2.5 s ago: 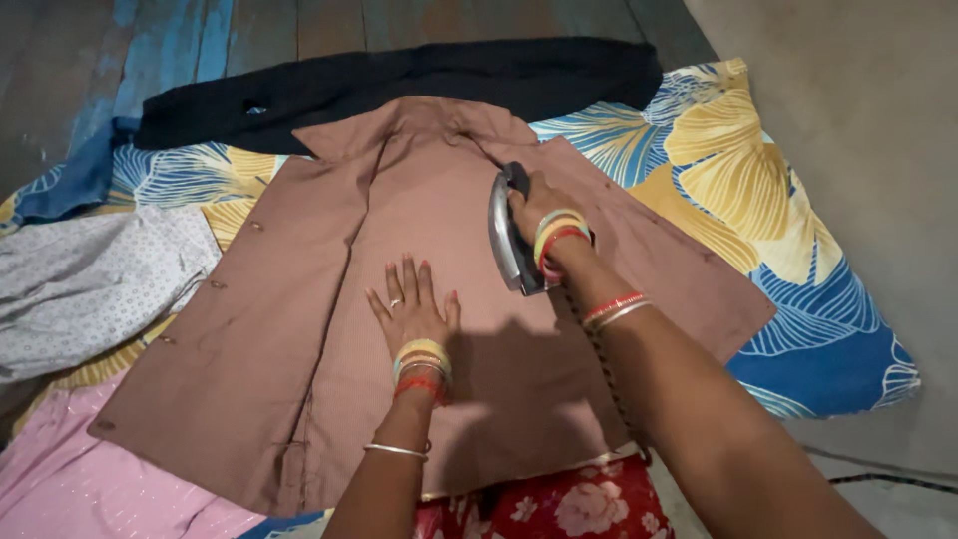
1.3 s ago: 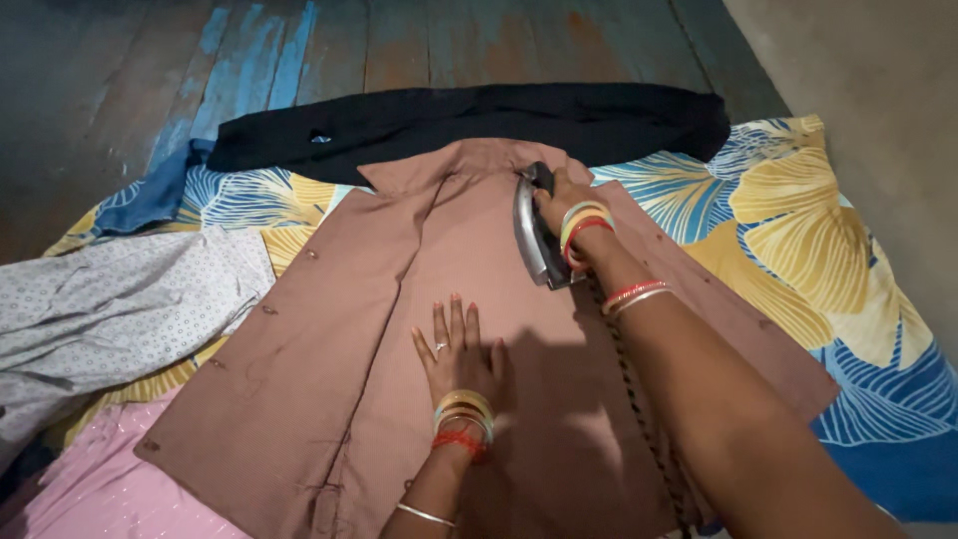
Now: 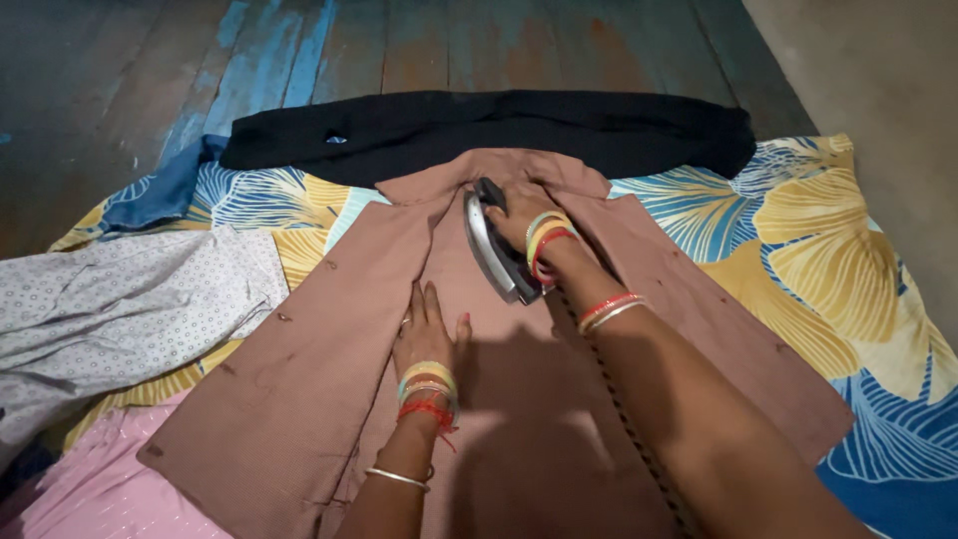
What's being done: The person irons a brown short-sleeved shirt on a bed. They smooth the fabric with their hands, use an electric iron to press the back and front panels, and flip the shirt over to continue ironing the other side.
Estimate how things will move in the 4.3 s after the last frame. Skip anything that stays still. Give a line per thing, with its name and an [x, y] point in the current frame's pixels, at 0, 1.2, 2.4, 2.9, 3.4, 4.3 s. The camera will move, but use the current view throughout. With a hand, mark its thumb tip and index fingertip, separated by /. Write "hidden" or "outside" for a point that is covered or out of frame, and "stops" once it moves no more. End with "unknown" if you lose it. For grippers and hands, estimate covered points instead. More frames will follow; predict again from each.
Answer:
silver and black electric iron: [498, 243] [540, 240] [581, 272] [589, 304] [549, 295] [472, 257]
left hand: [465, 317]/[425, 283] [452, 313]/[418, 280] [450, 314]/[415, 279] [450, 313]/[415, 279] [442, 312]/[408, 277] [421, 311]/[396, 289]
right hand: [488, 209]/[503, 195] [540, 203]/[557, 190] [588, 233]/[606, 227] [597, 268]/[618, 260] [552, 259]/[575, 251] [460, 221]/[480, 210]

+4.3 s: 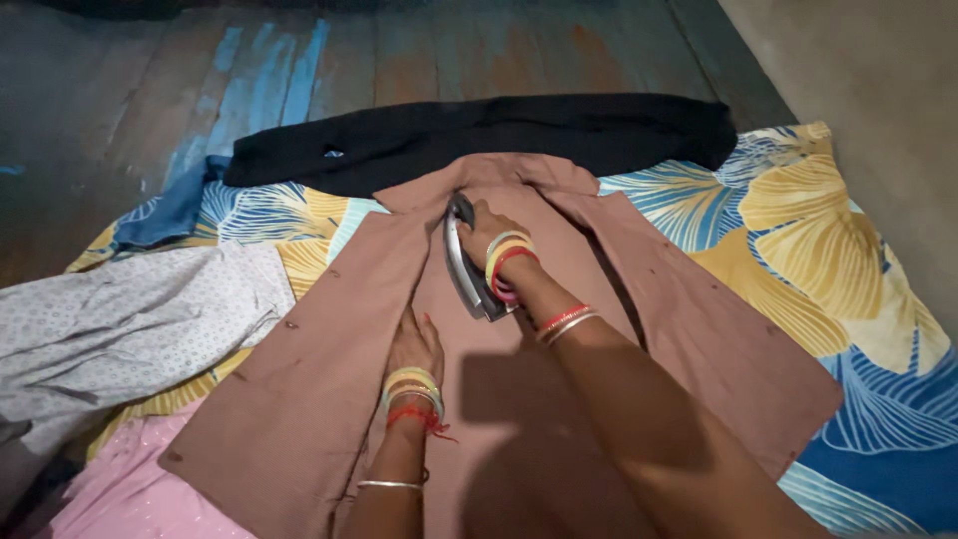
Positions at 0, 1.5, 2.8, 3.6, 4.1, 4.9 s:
silver and black electric iron: [473, 259] [428, 320] [413, 369] [425, 448] [452, 476] [519, 380]
left hand: [426, 313]/[401, 293] [380, 332]/[388, 322] [335, 409]/[350, 367] [323, 401]/[343, 361] [319, 385]/[346, 349] [447, 395]/[415, 357]
right hand: [460, 224]/[479, 214] [406, 289]/[419, 262] [397, 344]/[408, 317] [407, 432]/[414, 398] [447, 473]/[446, 449] [512, 356]/[527, 336]

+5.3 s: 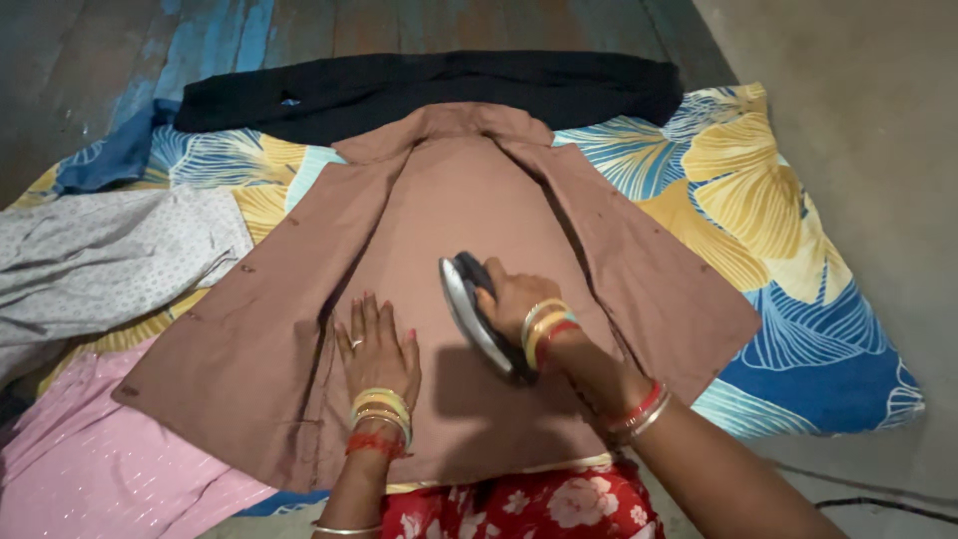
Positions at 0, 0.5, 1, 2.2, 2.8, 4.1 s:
silver and black electric iron: [484, 314] [498, 313] [489, 237] [569, 279] [579, 342] [545, 397]
left hand: [411, 333]/[383, 300] [412, 333]/[389, 305] [414, 331]/[390, 304] [508, 342]/[482, 298] [509, 348]/[473, 285] [337, 375]/[311, 330]
right hand: [479, 293]/[494, 276] [494, 288]/[508, 275] [486, 208]/[502, 196] [573, 250]/[593, 239] [580, 316]/[599, 304] [562, 416]/[543, 395]

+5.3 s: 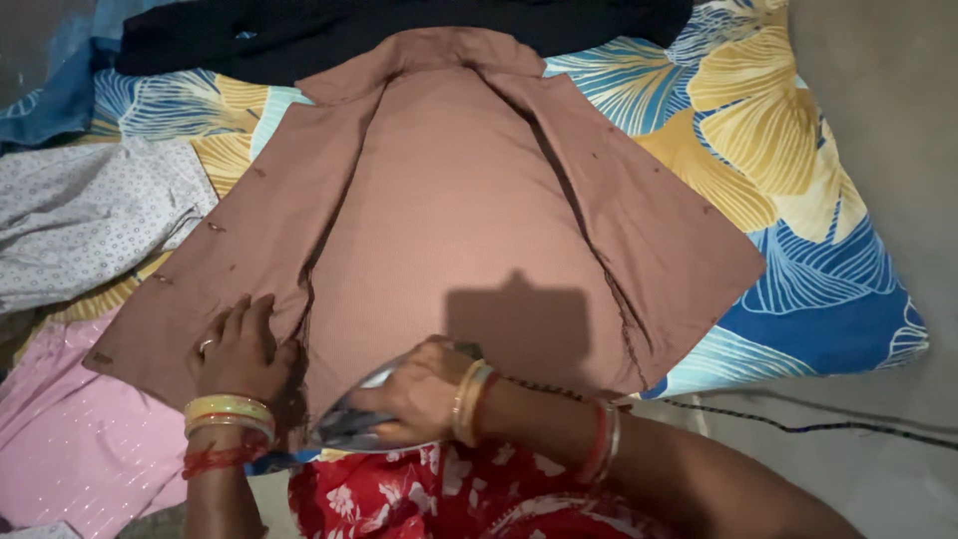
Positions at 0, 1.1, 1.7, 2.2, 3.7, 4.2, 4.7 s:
silver and black electric iron: [382, 407] [428, 360] [507, 249] [537, 301] [520, 169] [510, 150] [499, 119]
left hand: [292, 345]/[267, 297] [323, 306]/[338, 278] [405, 305]/[370, 267] [420, 293]/[388, 257] [397, 235]/[365, 200] [358, 212]/[327, 184] [369, 214]/[337, 184]
right hand: [385, 420]/[362, 400] [427, 358]/[447, 352] [508, 225]/[529, 210] [533, 268]/[554, 254] [520, 128]/[543, 126] [508, 105]/[530, 101] [496, 70]/[519, 72]

